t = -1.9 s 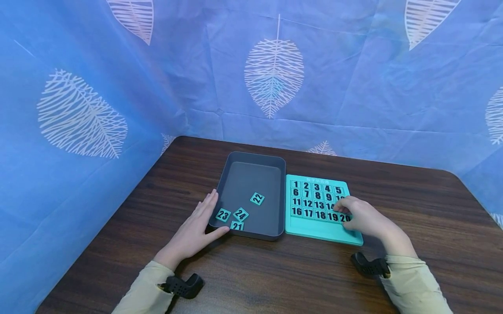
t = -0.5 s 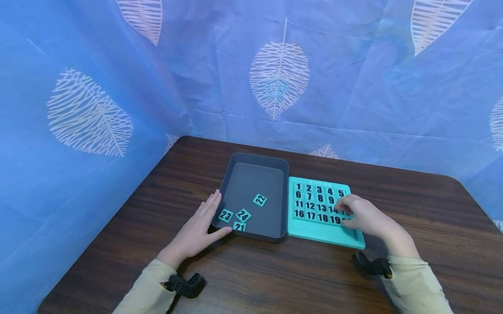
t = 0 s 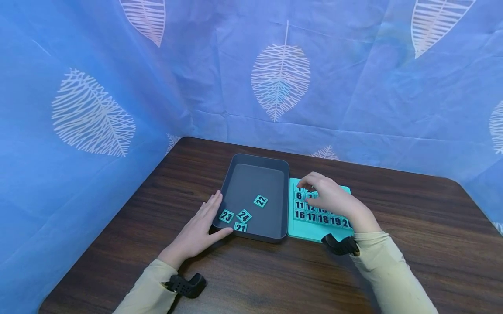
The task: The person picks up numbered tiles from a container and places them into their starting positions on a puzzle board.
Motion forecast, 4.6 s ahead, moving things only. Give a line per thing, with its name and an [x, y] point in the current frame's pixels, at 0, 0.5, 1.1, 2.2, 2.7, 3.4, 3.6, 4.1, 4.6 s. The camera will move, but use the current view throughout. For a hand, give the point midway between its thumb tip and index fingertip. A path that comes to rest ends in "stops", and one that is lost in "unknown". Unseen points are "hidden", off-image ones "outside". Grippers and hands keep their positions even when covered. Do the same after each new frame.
teal number tile 21: [240, 228] [240, 228] [240, 228] [238, 225] [238, 224] [263, 208] [278, 203] [301, 215] [303, 224]
right hand: [308, 195] [273, 195] [252, 217] [245, 225] [245, 225] [269, 209] [285, 204] [308, 218] [309, 227]

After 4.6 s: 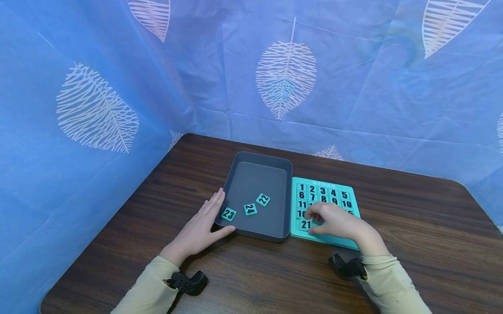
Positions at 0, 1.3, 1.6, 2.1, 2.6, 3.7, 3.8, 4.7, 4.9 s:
teal number tile 22: [263, 200] [263, 200] [263, 200] [263, 200] [263, 200] [263, 200] [262, 203] [274, 204] [284, 205]
right hand: [312, 227] [310, 227] [310, 227] [309, 226] [297, 207] [266, 201] [267, 202] [281, 205] [291, 206]

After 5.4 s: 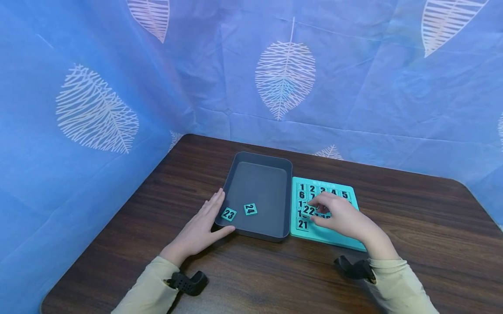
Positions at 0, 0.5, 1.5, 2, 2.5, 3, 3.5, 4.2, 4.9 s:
teal number tile 22: [309, 210] [315, 221] [315, 226] stops
right hand: [315, 214] [322, 223] [322, 228] [322, 229] [320, 228] [321, 228] [321, 219] [308, 209] [251, 204]

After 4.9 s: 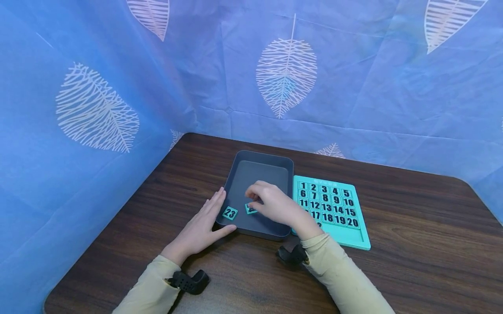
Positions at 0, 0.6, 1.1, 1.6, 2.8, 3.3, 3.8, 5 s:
teal number tile 23: [230, 213] [230, 212] [230, 213] [257, 201] [330, 226] stops
right hand: [253, 203] [234, 211] [233, 214] [259, 203] [332, 227] [331, 229] [331, 228] [290, 203]

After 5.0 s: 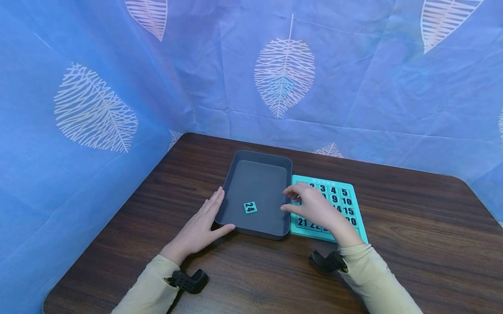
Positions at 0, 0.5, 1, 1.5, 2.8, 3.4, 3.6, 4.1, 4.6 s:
teal number tile 24: [250, 208] [250, 208] [250, 206] [251, 209] [311, 212] [342, 227] stops
right hand: [288, 202] [259, 201] [251, 205] [252, 209] [312, 212] [343, 229] stops

